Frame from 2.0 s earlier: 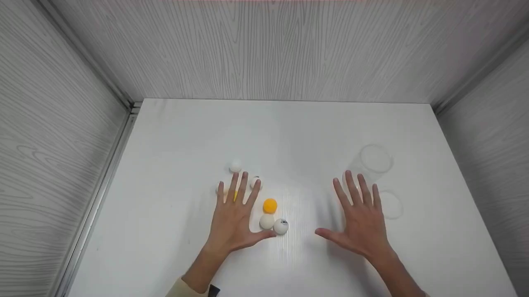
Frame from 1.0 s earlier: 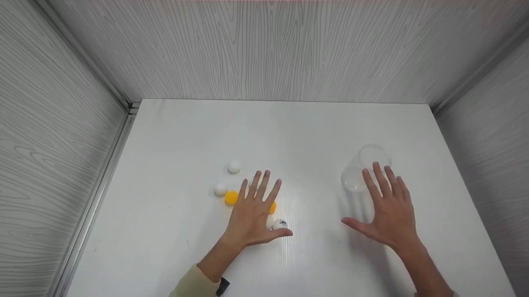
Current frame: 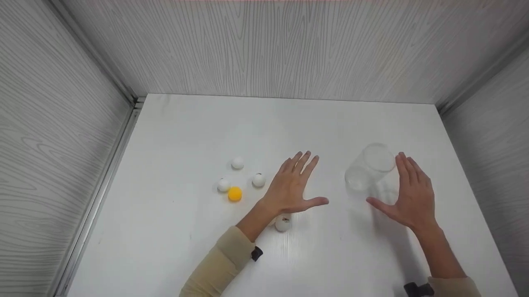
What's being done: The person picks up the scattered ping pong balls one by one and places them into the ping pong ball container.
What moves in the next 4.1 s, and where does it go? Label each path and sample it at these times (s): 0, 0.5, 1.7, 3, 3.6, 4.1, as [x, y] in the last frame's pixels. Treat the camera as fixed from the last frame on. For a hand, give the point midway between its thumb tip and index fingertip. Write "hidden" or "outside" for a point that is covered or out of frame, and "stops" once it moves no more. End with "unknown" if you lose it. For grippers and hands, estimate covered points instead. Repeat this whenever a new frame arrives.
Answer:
left hand: [318, 173] [340, 164] [363, 157] [360, 159] [355, 160] [353, 160]
right hand: [379, 172] [381, 165] [378, 164] [368, 168] [364, 168] [361, 168]

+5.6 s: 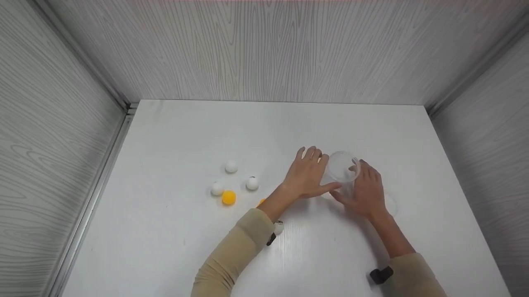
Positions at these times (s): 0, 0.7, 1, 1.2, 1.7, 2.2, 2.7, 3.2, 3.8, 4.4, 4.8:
clear plastic container: [338, 174] [329, 177] [326, 179] [324, 180] [319, 181] stops
left hand: [328, 167] [320, 170] [316, 172] [314, 173] [307, 174] [307, 175] [307, 175] [304, 175] [286, 173] [264, 171] [251, 170]
right hand: [338, 175] [330, 177] [327, 177] [324, 178] [318, 180] stops

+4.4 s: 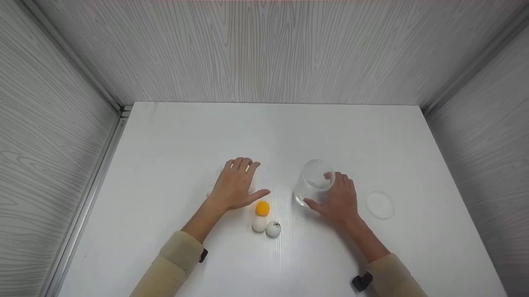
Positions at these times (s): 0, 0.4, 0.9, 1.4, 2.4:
left hand: [261, 174] [248, 173] [229, 165] stops

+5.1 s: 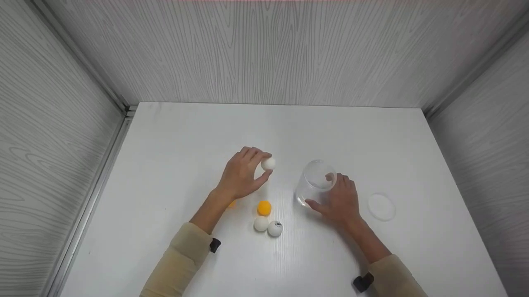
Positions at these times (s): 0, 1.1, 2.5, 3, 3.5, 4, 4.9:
white ping pong ball: [268, 163] [306, 170] [319, 173] [312, 184] [304, 194] stops
left hand: [267, 160] [304, 166] [318, 168] [318, 168] [319, 169] [311, 165] [287, 168]

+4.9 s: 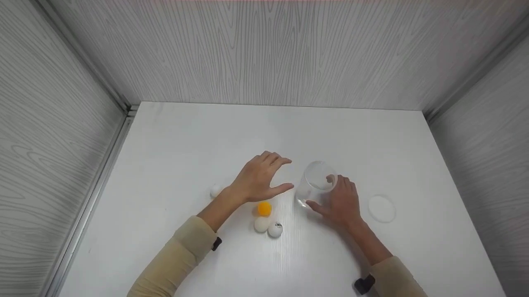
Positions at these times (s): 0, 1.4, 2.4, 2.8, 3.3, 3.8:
left hand: [287, 169] [254, 177] [251, 180] stops

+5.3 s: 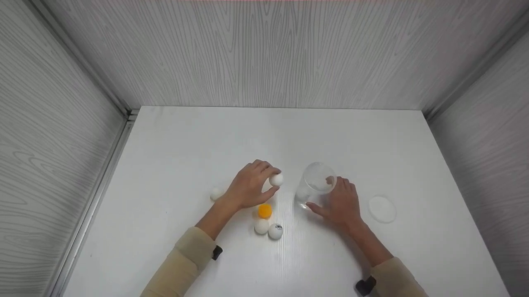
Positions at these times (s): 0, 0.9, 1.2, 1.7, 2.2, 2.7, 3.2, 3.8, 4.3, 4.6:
white ping pong ball with logo: [276, 179] [296, 171] [306, 170] [314, 172] [319, 174] [320, 173] [320, 178] [316, 188] [314, 197] [314, 197]
left hand: [275, 176] [295, 169] [303, 167] [313, 169] [317, 171] [319, 170] [321, 170] [322, 171] [319, 171] [314, 172]

